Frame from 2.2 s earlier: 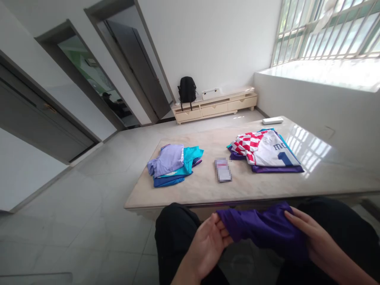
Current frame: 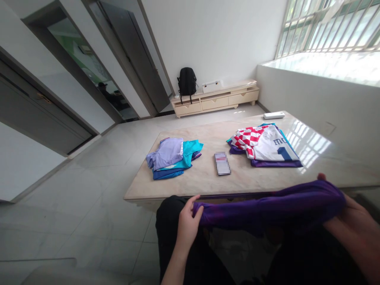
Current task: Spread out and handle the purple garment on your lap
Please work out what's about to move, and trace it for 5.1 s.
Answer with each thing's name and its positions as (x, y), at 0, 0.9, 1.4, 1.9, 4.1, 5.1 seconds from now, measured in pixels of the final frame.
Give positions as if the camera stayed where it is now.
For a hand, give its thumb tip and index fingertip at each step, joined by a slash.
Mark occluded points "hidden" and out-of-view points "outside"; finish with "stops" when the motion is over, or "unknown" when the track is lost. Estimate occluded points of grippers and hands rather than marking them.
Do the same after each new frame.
purple garment: (264, 211) (260, 193) (253, 183) (241, 184) (240, 204) (241, 199)
left hand: (205, 207)/(200, 196) (193, 203)/(190, 187) (199, 181)/(188, 164) (192, 176)/(198, 169) (192, 195)/(191, 187) (191, 195)/(189, 192)

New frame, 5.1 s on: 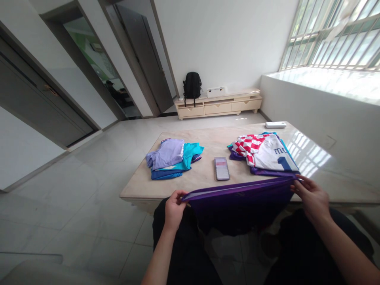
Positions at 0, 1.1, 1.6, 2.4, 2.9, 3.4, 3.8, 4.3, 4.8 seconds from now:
purple garment: (239, 206) (239, 211) (243, 252) (246, 221) (245, 216) (247, 216) (250, 217) (256, 248) (251, 252)
left hand: (189, 198)/(187, 195) (168, 209)/(176, 205) (169, 205)/(174, 206) (171, 205)/(173, 204) (191, 206)/(186, 202) (176, 205)/(171, 203) (178, 205)/(172, 201) (236, 223)/(229, 206) (251, 227)/(251, 227)
right hand: (292, 181)/(296, 176) (319, 207)/(316, 202) (329, 221)/(325, 215) (333, 210)/(330, 207) (307, 215)/(312, 204) (328, 209)/(335, 205) (328, 208)/(332, 203) (275, 216)/(270, 199) (252, 230)/(250, 226)

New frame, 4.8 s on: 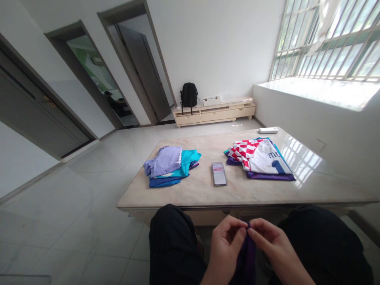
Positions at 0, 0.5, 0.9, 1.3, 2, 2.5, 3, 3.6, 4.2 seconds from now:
purple garment: (248, 253) (249, 256) (248, 251) (247, 243) (244, 234) (248, 241) (248, 244) (253, 233) (251, 237)
left hand: (246, 228)/(248, 229) (242, 234)/(250, 228) (242, 234)/(251, 225) (242, 234)/(251, 228) (240, 228)/(248, 225) (245, 233)/(249, 229) (243, 243)/(247, 221) (214, 242)/(220, 239) (209, 233)/(206, 230)
right hand: (248, 231)/(247, 229) (248, 231)/(245, 228) (247, 229)/(247, 231) (248, 227)/(249, 231) (246, 223)/(246, 227) (249, 233)/(245, 226) (255, 227)/(252, 223) (286, 216)/(285, 207) (293, 225)/(288, 216)

